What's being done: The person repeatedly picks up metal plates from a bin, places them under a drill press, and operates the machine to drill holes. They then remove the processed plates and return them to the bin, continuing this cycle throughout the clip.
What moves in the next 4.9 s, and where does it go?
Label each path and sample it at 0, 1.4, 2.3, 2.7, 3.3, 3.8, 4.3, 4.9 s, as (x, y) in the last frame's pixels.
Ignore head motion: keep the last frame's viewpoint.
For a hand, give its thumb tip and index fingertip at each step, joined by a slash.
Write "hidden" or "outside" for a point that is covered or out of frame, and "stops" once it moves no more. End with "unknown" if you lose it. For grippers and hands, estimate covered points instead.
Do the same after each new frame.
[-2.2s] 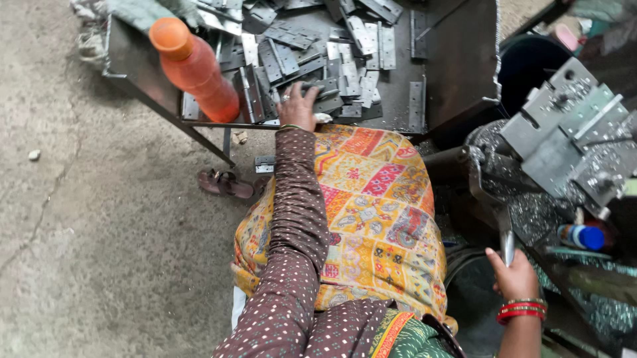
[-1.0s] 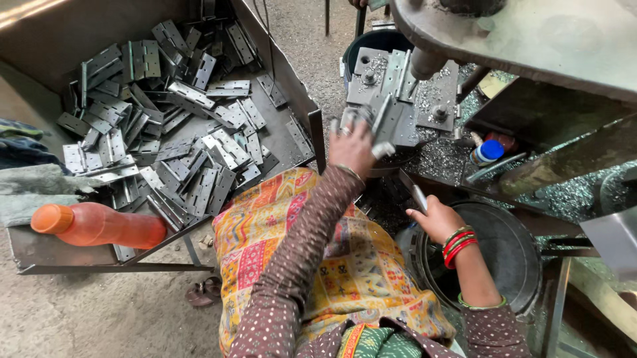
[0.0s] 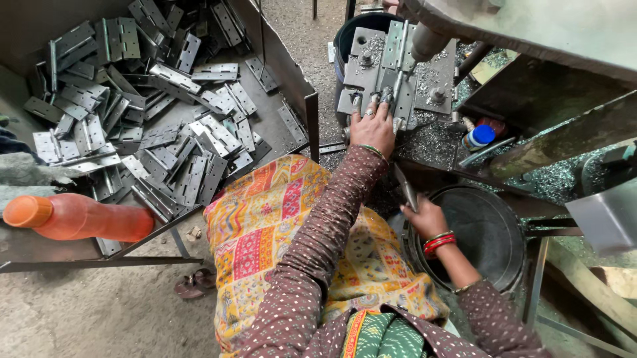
steel hinge plate: (396, 94) (396, 75) (397, 62) (398, 56) (418, 109) (378, 99) (395, 93) (394, 82)
left hand: (389, 124)/(387, 117) (392, 104)/(385, 104) (387, 106)/(388, 102) (389, 95)/(385, 94) (401, 129)/(397, 125) (387, 124)/(363, 102) (392, 117)/(387, 107) (387, 114)/(386, 107)

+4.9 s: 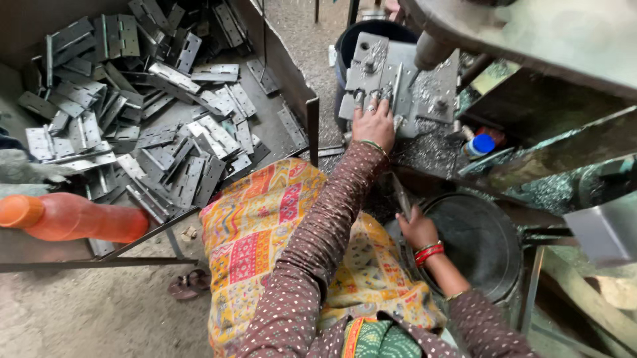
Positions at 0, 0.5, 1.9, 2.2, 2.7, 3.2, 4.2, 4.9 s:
steel drill press feed lever: (401, 196) (403, 195) (437, 178) (427, 181) (410, 186) (408, 188) (413, 187) (401, 197)
steel hinge plate: (396, 87) (401, 74) hidden hidden (398, 62) (401, 54) hidden hidden
steel hinge plate: hidden hidden (202, 165) (204, 144) (366, 98) (395, 99) (399, 78) (402, 60)
left hand: (388, 119)/(387, 112) (393, 116)/(392, 107) (201, 173)/(196, 168) (198, 157)/(188, 148) (372, 117)/(355, 95) (395, 124)/(385, 115) (391, 112)/(392, 103) (391, 98)/(391, 93)
right hand: (395, 212)/(410, 210) (396, 212)/(414, 209) (432, 192)/(448, 199) (389, 167)/(405, 174) (405, 205)/(423, 207) (402, 209)/(419, 209) (409, 210)/(428, 209) (395, 214)/(411, 210)

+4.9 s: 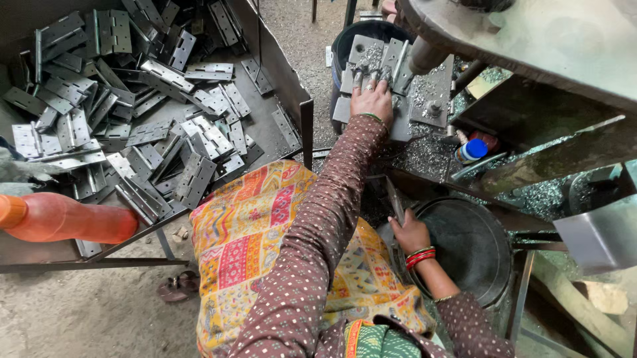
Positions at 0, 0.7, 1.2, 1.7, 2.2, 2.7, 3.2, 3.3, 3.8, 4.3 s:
steel drill press feed lever: (395, 200) (403, 185) (403, 188) (398, 194) (399, 192) (398, 193) (397, 198) (397, 197) (412, 179) (416, 179)
steel hinge plate: (398, 64) (401, 146) (375, 105) (391, 103) (392, 88) (396, 76) (397, 66) stops
left hand: (386, 101)/(386, 96) (399, 152)/(396, 145) (383, 128)/(364, 114) (386, 125)/(384, 114) (387, 111)/(385, 103) (396, 109)/(390, 107) (394, 106)/(390, 106) (396, 111)/(391, 108) (211, 173)/(197, 161) (200, 165)/(195, 171)
right hand: (388, 217)/(405, 213) (397, 206)/(417, 207) (397, 206)/(415, 208) (394, 213)/(411, 213) (395, 213)/(412, 213) (394, 213)/(412, 214) (393, 213)/(411, 215) (389, 211)/(405, 212) (413, 206)/(425, 212) (413, 205)/(427, 211)

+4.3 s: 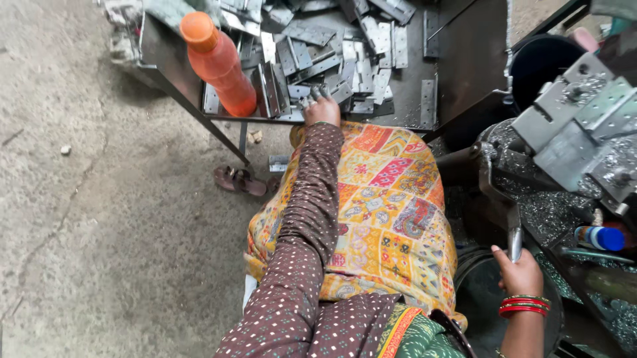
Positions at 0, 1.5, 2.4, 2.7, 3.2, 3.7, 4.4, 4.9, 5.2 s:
steel drill press feed lever: (514, 227) (503, 226) (482, 227) (491, 227) (483, 228) (486, 229) (496, 226) stops
steel hinge plate: (609, 111) (609, 111) (629, 90) (627, 90) hidden hidden hidden hidden hidden
steel hinge plate: (333, 94) (549, 154) (568, 132) (568, 130) (568, 128) (586, 118) (564, 145) (601, 142) (550, 132)
left hand: (327, 89)/(319, 93) (526, 186)/(525, 167) (534, 155)/(532, 151) (528, 154)/(533, 148) (536, 150)/(534, 145) (537, 151)/(539, 148) (522, 175)/(525, 167) (586, 167)/(582, 163) (531, 147)/(532, 126)
right hand: (493, 247)/(502, 262) (484, 240)/(498, 254) (468, 243)/(481, 256) (474, 244)/(490, 254) (464, 241)/(479, 253) (468, 244)/(482, 256) (476, 241)/(493, 255) stops

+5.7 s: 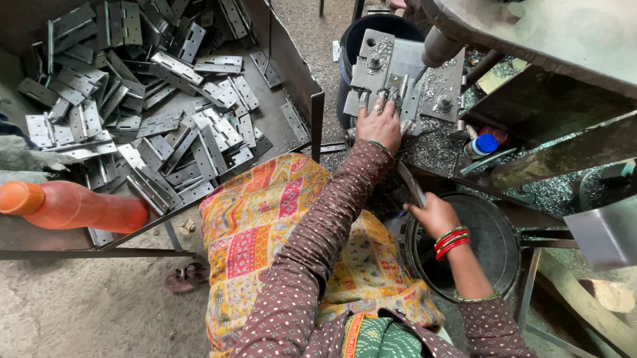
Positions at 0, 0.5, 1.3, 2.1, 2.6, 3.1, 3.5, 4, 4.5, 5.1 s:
steel drill press feed lever: (412, 184) (414, 182) (408, 192) (425, 175) (425, 183) (414, 184) (414, 178) (407, 195) stops
steel hinge plate: (402, 97) (401, 85) (407, 72) (408, 59) (408, 59) (408, 59) (408, 59) (412, 49) (411, 47) hidden
steel hinge plate: hidden hidden hidden (239, 136) (245, 130) (380, 106) (397, 108) (405, 96) (402, 95) (404, 80)
left hand: (394, 120)/(393, 111) (397, 110)/(394, 101) (398, 112)/(396, 108) (260, 140)/(237, 125) (240, 154)/(237, 137) (378, 141)/(382, 128) (392, 137)/(382, 124) (398, 123)/(394, 113) (393, 124)/(391, 117) (396, 108)/(393, 101)
right hand: (406, 207)/(423, 209) (409, 207)/(425, 207) (399, 213)/(415, 218) (422, 201)/(437, 208) (419, 204)/(435, 211) (407, 203)/(423, 208) (406, 200)/(428, 204) (400, 212)/(414, 211) (398, 209)/(414, 208) (395, 210)/(412, 210)

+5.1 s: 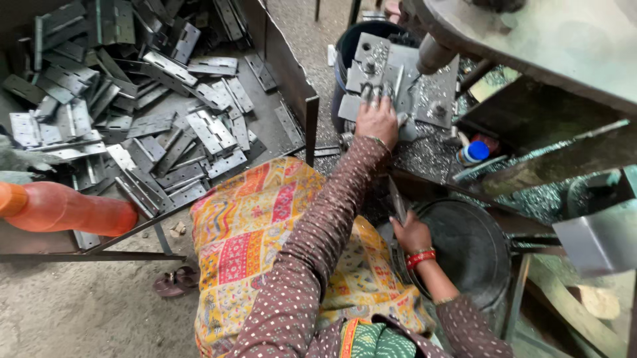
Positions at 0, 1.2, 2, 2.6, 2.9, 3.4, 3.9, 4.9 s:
steel drill press feed lever: (396, 200) (403, 195) (405, 189) (407, 192) (399, 200) stops
steel hinge plate: (398, 87) (404, 68) (377, 102) (397, 102) (396, 100) (396, 102) (397, 90) (402, 65)
left hand: (390, 114)/(388, 107) (392, 103)/(389, 102) (397, 125)/(404, 105) (389, 126)/(387, 117) (391, 125)/(388, 116) (387, 126)/(383, 117) (387, 118)/(384, 113) (392, 112)/(401, 109)
right hand: (388, 216)/(405, 216) (398, 217)/(411, 219) (398, 210)/(415, 212) (401, 213)/(417, 218) (392, 217)/(402, 213) stops

